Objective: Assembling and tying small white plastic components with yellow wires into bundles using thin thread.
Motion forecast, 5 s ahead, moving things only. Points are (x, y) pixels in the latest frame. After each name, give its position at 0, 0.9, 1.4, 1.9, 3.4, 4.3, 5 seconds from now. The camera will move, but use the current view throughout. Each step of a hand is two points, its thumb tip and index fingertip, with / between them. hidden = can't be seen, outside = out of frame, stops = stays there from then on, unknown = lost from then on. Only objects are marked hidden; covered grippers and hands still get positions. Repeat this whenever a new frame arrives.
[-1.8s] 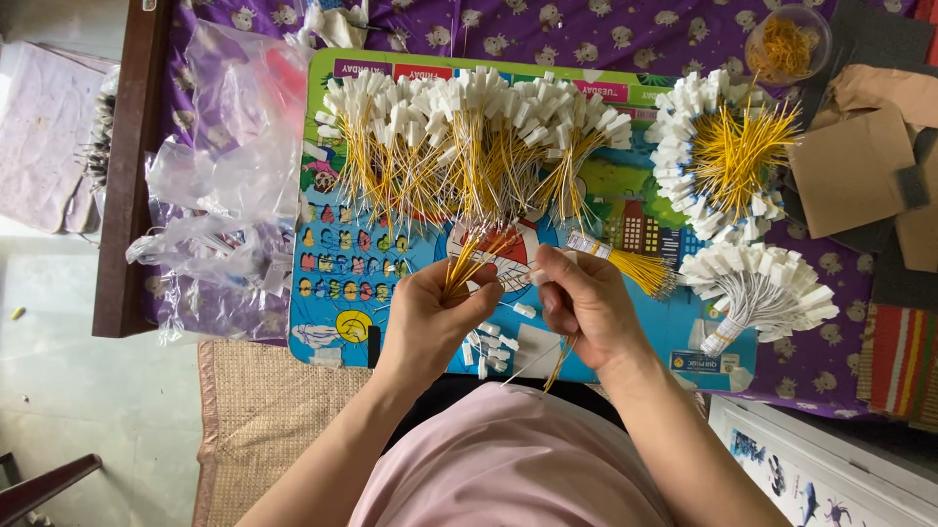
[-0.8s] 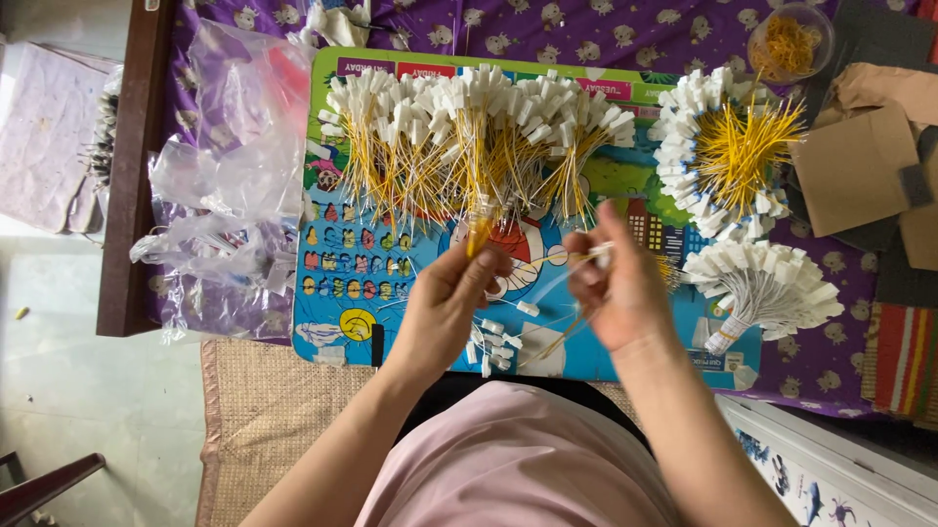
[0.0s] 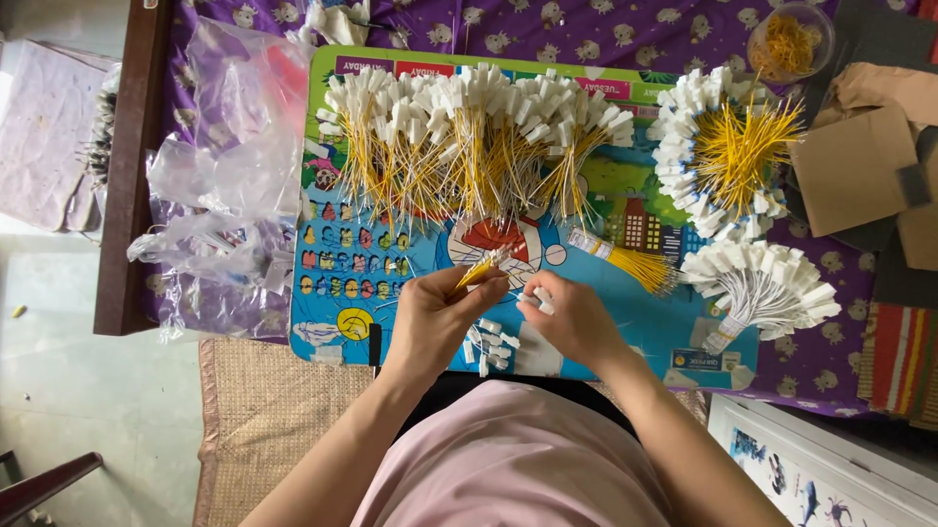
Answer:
bunch of loose yellow wires and white leads: (476, 272) (490, 268) (410, 232) (439, 261) (478, 270) (404, 247) (445, 272)
bundle of white connectors with yellow and white wires: (544, 299) (581, 294) (635, 253) hidden (577, 274) (585, 246) (563, 273)
left hand: (507, 282)/(502, 294) (501, 288)/(507, 302) (424, 242)/(454, 242) (479, 271)/(479, 278) (491, 275)/(493, 296) (420, 250)/(444, 257) (489, 285)/(484, 289)
right hand: (526, 307)/(527, 300) (519, 301)/(522, 276) (581, 249)/(603, 260) (492, 292)/(479, 288) (530, 268)/(517, 259) (535, 248)/(551, 260) (516, 278)/(507, 270)

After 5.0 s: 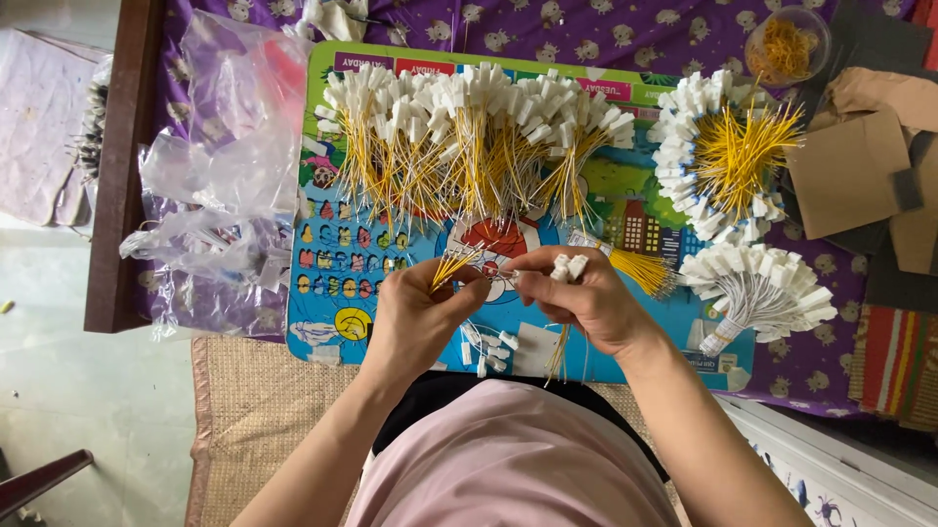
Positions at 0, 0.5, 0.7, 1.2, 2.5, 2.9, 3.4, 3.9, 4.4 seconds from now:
bunch of loose yellow wires and white leads: (448, 271) (472, 271) (479, 268) (437, 253) (478, 272) (480, 273) (485, 270) (492, 267) (435, 313)
bundle of white connectors with yellow and white wires: (567, 274) (565, 279) (558, 282) (635, 254) (586, 282) (586, 283) (577, 283) (567, 287) (645, 299)
left hand: (493, 284)/(487, 289) (492, 287)/(469, 314) (496, 284)/(481, 312) (455, 257)/(484, 260) (499, 294)/(497, 307) (499, 290)/(500, 304) (499, 290)/(499, 313) (500, 282)/(503, 302) (479, 347)/(485, 332)
right hand: (519, 278)/(510, 269) (512, 288)/(500, 276) (509, 292)/(500, 278) (586, 238)/(602, 257) (543, 290)/(538, 270) (540, 290)/(538, 271) (529, 289)/(526, 268) (522, 288)/(516, 268) (654, 227)/(656, 257)

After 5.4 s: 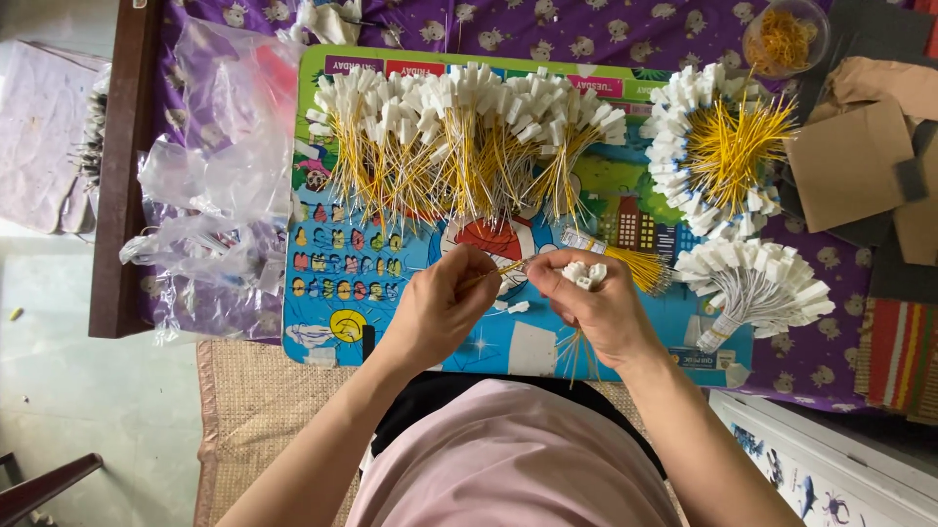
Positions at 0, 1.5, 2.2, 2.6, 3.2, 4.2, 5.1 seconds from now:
bunch of loose yellow wires and white leads: (494, 272) (505, 266) (427, 237) (383, 253) (489, 256) (487, 277) (498, 275)
bundle of white connectors with yellow and white wires: (583, 281) (583, 286) (631, 285) (525, 291) (568, 270) (581, 279) (575, 285)
left hand: (497, 277)/(495, 282) (512, 279)/(496, 294) (431, 259)/(453, 263) (389, 270)/(404, 267) (480, 265)/(483, 262) (496, 288)/(494, 284) (494, 278)/(494, 281)
right hand: (534, 272)/(534, 270) (533, 287)/(524, 269) (610, 245)/(631, 259) (532, 294)/(507, 279) (520, 269)/(517, 262) (543, 253)/(528, 253) (536, 261)/(524, 261)

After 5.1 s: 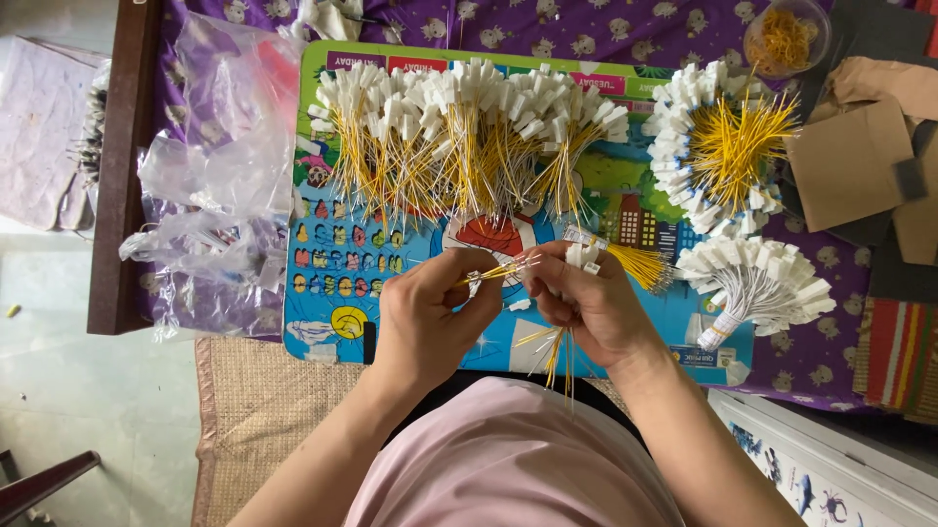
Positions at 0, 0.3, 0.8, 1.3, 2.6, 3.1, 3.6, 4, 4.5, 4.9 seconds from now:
bunch of loose yellow wires and white leads: (498, 272) (504, 275) (507, 274) (433, 226) (432, 245) (425, 244) (418, 243) (462, 267) (472, 276) (494, 279)
bundle of white connectors with yellow and white wires: (575, 283) (572, 284) (566, 283) (557, 297) (483, 181) (361, 126) hidden hidden hidden hidden
left hand: (494, 275)/(493, 278) (499, 276)/(500, 276) (497, 275)/(500, 276) (450, 230)/(482, 237) (470, 235)/(469, 233) (391, 168)/(382, 157) (441, 265)/(446, 276) (483, 282)/(474, 289) (481, 279)/(478, 280) (490, 280)/(491, 283)
right hand: (536, 258)/(524, 259) (534, 258)/(520, 260) (529, 264)/(518, 255) (547, 237)/(533, 249) (560, 190)/(546, 183) (522, 310)/(518, 295) (495, 302)/(496, 299) (517, 266)/(504, 265) (531, 256)/(516, 255) (514, 264)/(505, 267)

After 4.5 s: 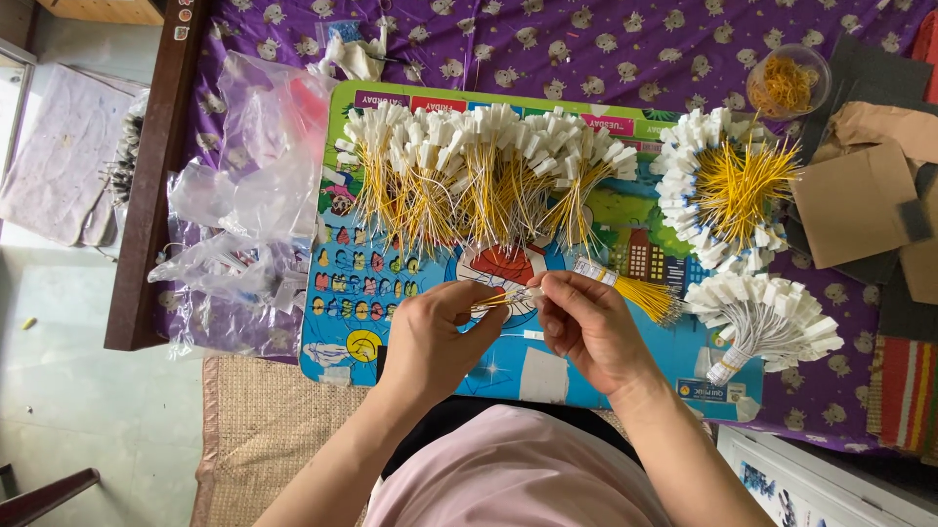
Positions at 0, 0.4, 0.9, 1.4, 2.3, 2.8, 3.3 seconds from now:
bunch of loose yellow wires and white leads: (492, 302) (514, 305) (509, 301) (465, 266) (490, 302) (483, 297) (489, 292)
single white connector with wire: hidden hidden hidden hidden (542, 282) (546, 291) (568, 310)
left hand: (502, 304)/(498, 305) (509, 305)/(511, 308) (513, 303)/(520, 299) (458, 289)/(487, 277) (504, 305)/(509, 293) (497, 304)/(506, 297) (507, 298)/(512, 305)
right hand: (548, 283)/(533, 282) (531, 291)/(523, 294) (541, 289)/(535, 300) (519, 303)/(530, 298) (537, 289)/(528, 268) (550, 296)/(542, 279) (520, 298)/(512, 283)

